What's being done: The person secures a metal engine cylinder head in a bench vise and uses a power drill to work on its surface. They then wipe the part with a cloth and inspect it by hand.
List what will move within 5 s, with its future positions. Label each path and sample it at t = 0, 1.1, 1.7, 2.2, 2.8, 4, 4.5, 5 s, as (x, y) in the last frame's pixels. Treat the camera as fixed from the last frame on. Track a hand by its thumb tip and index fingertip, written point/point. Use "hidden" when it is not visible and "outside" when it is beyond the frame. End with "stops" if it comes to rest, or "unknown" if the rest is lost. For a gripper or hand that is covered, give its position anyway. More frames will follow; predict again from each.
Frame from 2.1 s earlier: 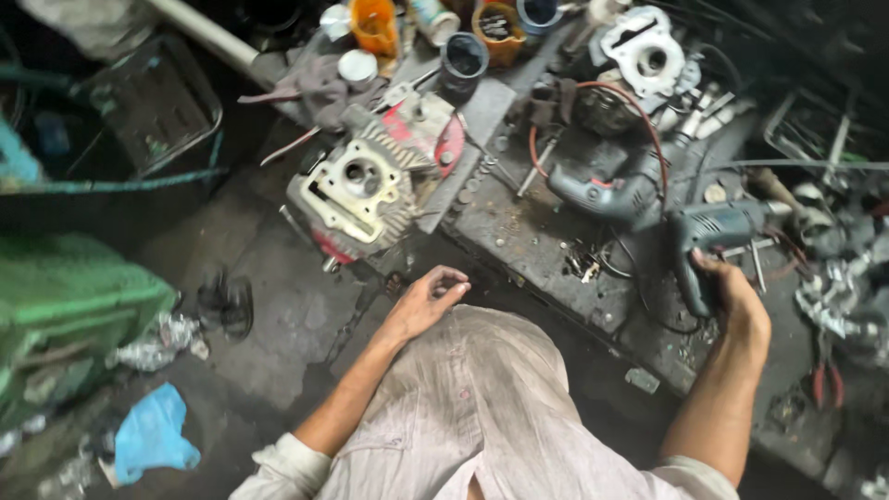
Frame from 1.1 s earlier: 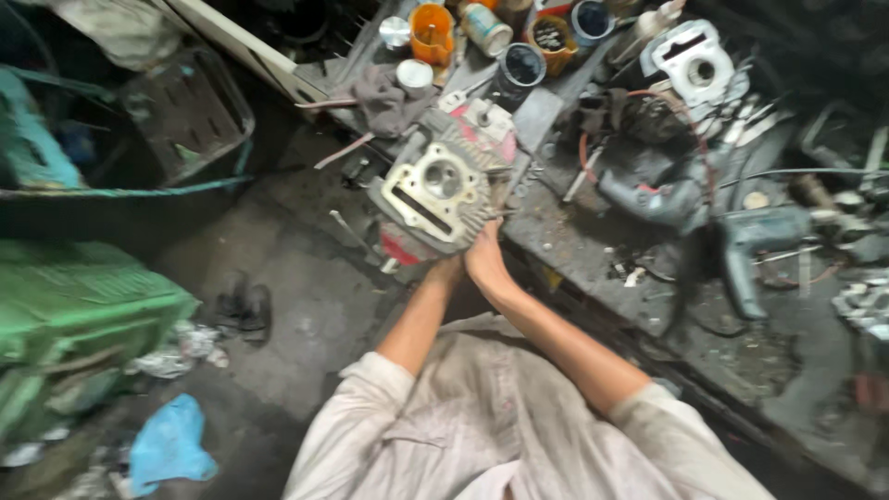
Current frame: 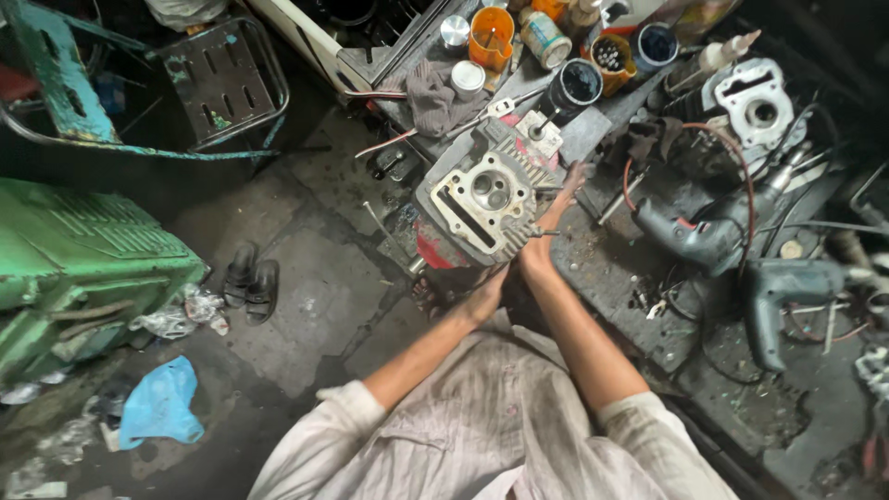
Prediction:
dark brown wiping cloth: (653, 137) (653, 137) (653, 137) (653, 137) (653, 137) (647, 141) (661, 293) (627, 418)
steel engine valve: (483, 183) (483, 183) (483, 183) (483, 183) hidden (305, 325) (476, 357) (600, 451)
left hand: (511, 258)/(518, 240) (500, 246)/(503, 244) (540, 307)/(538, 296) (513, 342)/(521, 328) (462, 195)/(473, 164) (286, 330)/(304, 305) (457, 373)/(467, 344) (561, 418)/(580, 403)
right hand: (521, 192)/(572, 171) (503, 252)/(499, 244) (571, 162)/(586, 157) (530, 224)/(513, 206) (532, 219)/(499, 195) (637, 154)/(650, 131) (644, 297)/(648, 285) (623, 371)/(601, 351)

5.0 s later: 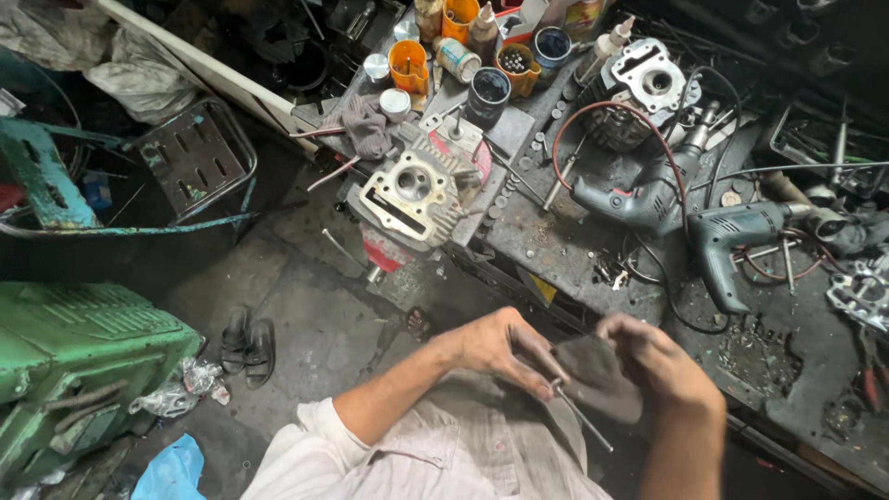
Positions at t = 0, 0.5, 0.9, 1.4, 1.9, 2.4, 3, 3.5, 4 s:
dark brown wiping cloth: (600, 375) (603, 378) (609, 384) (704, 371) (646, 384) (499, 387) (412, 402) (517, 342) (561, 308)
steel engine valve: (579, 412) (605, 367) (600, 377) (557, 385) (569, 383) (492, 345) (407, 382) (506, 373) (537, 300)
left hand: (544, 396)/(562, 378) (573, 372)/(580, 348) (587, 371)/(580, 336) (565, 391)/(561, 373) (574, 397)/(566, 375) (441, 416)/(446, 395) (396, 419)/(384, 425) (493, 432)/(496, 437) (536, 331)/(532, 335)
right hand: (603, 343)/(580, 330) (559, 353)/(541, 321) (604, 346)/(578, 330) (709, 303)/(693, 288) (649, 319)/(634, 301) (511, 333)/(508, 326) (406, 393)/(427, 356) (546, 309)/(521, 283) (556, 307)/(547, 279)

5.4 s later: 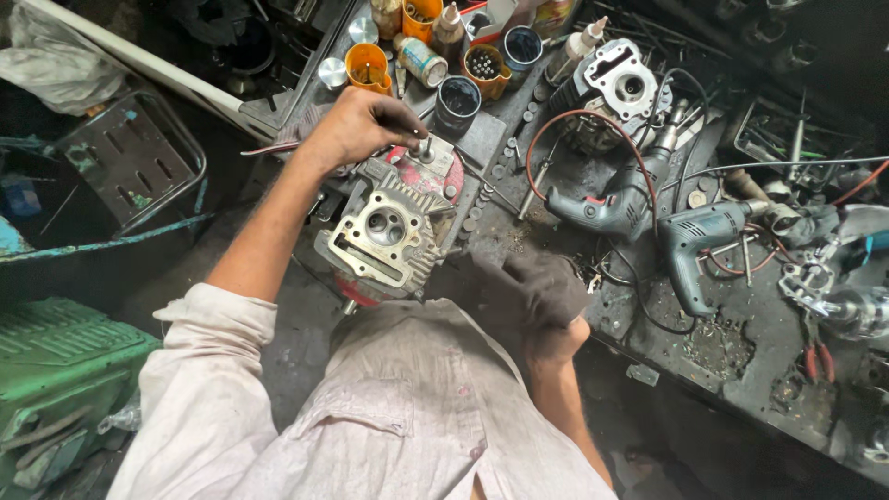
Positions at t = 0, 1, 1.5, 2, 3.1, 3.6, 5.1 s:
dark brown wiping cloth: (545, 285) (507, 279) (580, 296) (425, 234) (452, 251) (472, 283) (423, 242)
left hand: (413, 143)/(422, 128) (427, 216)/(442, 189) (403, 287)/(407, 270) (367, 192)/(367, 186) (373, 182)/(369, 180) (375, 190)/(370, 187) (365, 215)/(362, 213)
right hand: (550, 300)/(531, 287) (584, 312)/(522, 292) (582, 318)/(567, 272) (455, 278)/(426, 244) (482, 263)/(451, 238) (442, 253)/(430, 241) (440, 266)/(422, 243)

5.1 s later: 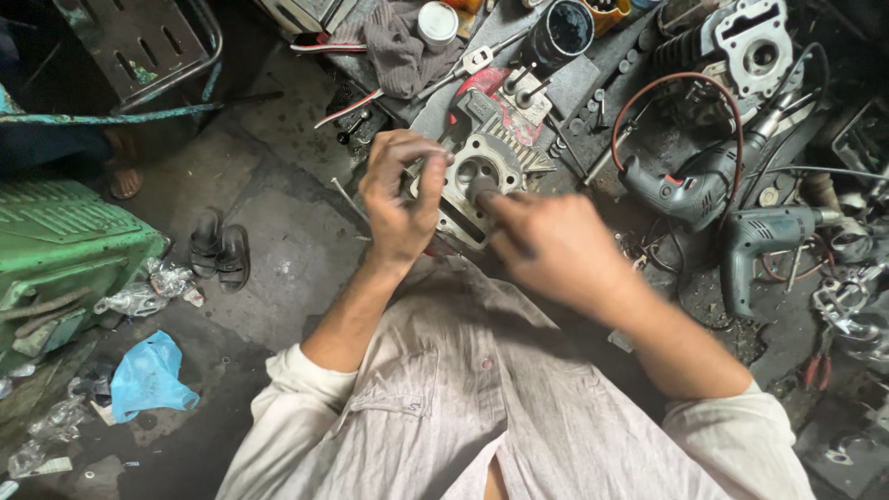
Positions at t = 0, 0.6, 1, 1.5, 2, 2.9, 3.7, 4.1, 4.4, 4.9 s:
dark brown wiping cloth: (489, 197) (540, 219) (531, 216) (535, 239) (505, 219) (539, 217) (452, 184) (411, 202) (552, 165) (645, 142)
left hand: (435, 156)/(432, 153) (451, 148)/(446, 145) (453, 146)/(447, 143) (454, 145)/(448, 139) (460, 148)/(453, 142) (451, 152)/(445, 142) (404, 158)/(402, 151) (363, 141)/(357, 139) (349, 124)/(340, 126) (345, 190)/(327, 181)
right hand: (504, 228)/(486, 197) (532, 221)/(503, 193) (542, 219)/(507, 196) (551, 236)/(528, 192) (509, 212)/(505, 190) (552, 226)/(524, 207) (480, 237)/(484, 227) (412, 198)/(408, 176) (538, 226)/(589, 150) (508, 241)/(510, 212)

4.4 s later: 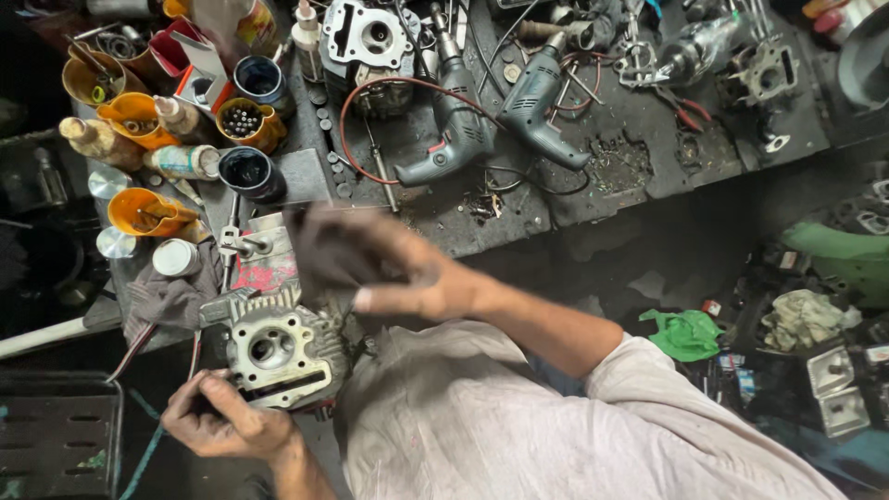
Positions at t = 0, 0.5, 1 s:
dark brown wiping cloth: (333, 254) (392, 148) hidden
left hand: (207, 377)/(209, 381) (252, 420)/(236, 429) (356, 444)/(332, 448)
right hand: (369, 301)/(338, 221) (400, 302)/(384, 280) (444, 409)/(424, 387)

